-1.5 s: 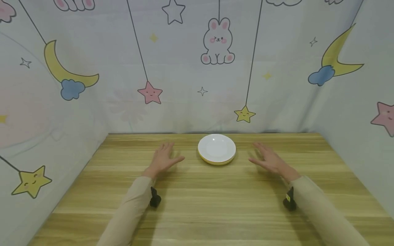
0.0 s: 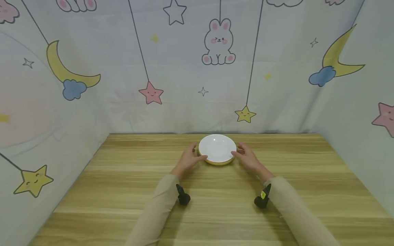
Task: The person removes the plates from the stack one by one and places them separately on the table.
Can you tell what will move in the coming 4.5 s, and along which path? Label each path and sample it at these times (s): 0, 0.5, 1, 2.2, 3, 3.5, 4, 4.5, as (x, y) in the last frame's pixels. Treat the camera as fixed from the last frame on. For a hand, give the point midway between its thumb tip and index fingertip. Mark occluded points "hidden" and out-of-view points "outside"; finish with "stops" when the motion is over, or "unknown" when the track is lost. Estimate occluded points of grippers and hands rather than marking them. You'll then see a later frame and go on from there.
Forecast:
white plate: (217, 148) (217, 148) (218, 148) (220, 148) (228, 149) (229, 149) (231, 147) (238, 146)
right hand: (231, 146) (226, 146) (227, 147) (233, 146) (240, 144) (242, 144) (245, 142) (252, 143)

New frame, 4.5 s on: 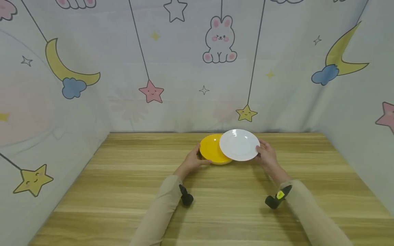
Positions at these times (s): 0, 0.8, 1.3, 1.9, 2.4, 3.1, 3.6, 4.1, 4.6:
white plate: (239, 145) (251, 143) (259, 144) (259, 149) (258, 151) stops
right hand: (253, 142) (265, 142) (273, 145) (273, 150) (272, 151) (269, 154) (268, 155) stops

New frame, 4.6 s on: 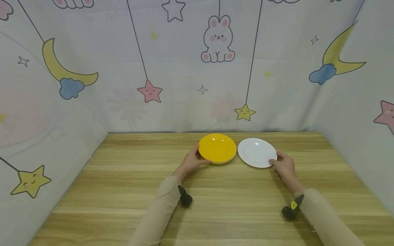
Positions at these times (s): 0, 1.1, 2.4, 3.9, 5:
right hand: (268, 156) (271, 153) (243, 144) (228, 148) (231, 148)

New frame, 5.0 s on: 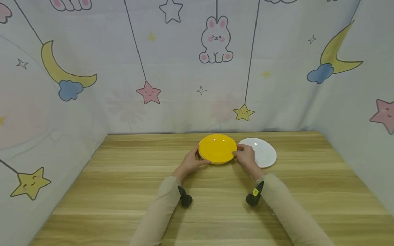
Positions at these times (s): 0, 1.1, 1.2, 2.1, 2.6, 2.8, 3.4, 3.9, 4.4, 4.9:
yellow plate: (218, 148) (223, 148) (223, 148) (237, 146) (248, 146) (253, 146) (268, 148) (280, 148) (289, 149) (297, 150)
right hand: (231, 148) (236, 147) (237, 148) (252, 146) (263, 147) (268, 148) (282, 151) (295, 152) (301, 153) (309, 156)

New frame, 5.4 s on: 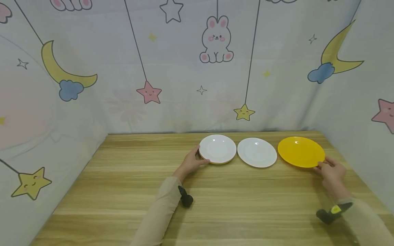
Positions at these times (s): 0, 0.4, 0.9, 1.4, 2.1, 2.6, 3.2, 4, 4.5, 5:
right hand: (315, 160) (314, 161) (312, 162) (311, 162) (310, 163) (310, 163) (304, 156) (272, 146) (254, 142) (241, 143)

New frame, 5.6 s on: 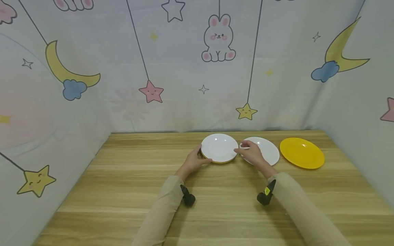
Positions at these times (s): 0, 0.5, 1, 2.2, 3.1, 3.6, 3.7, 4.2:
white plate: (220, 148) (220, 148) (220, 148) (222, 148) (229, 147) (237, 150) (238, 150) (245, 155)
right hand: (234, 145) (231, 148) (229, 148) (235, 147) (242, 146) (250, 148) (251, 148) (259, 153)

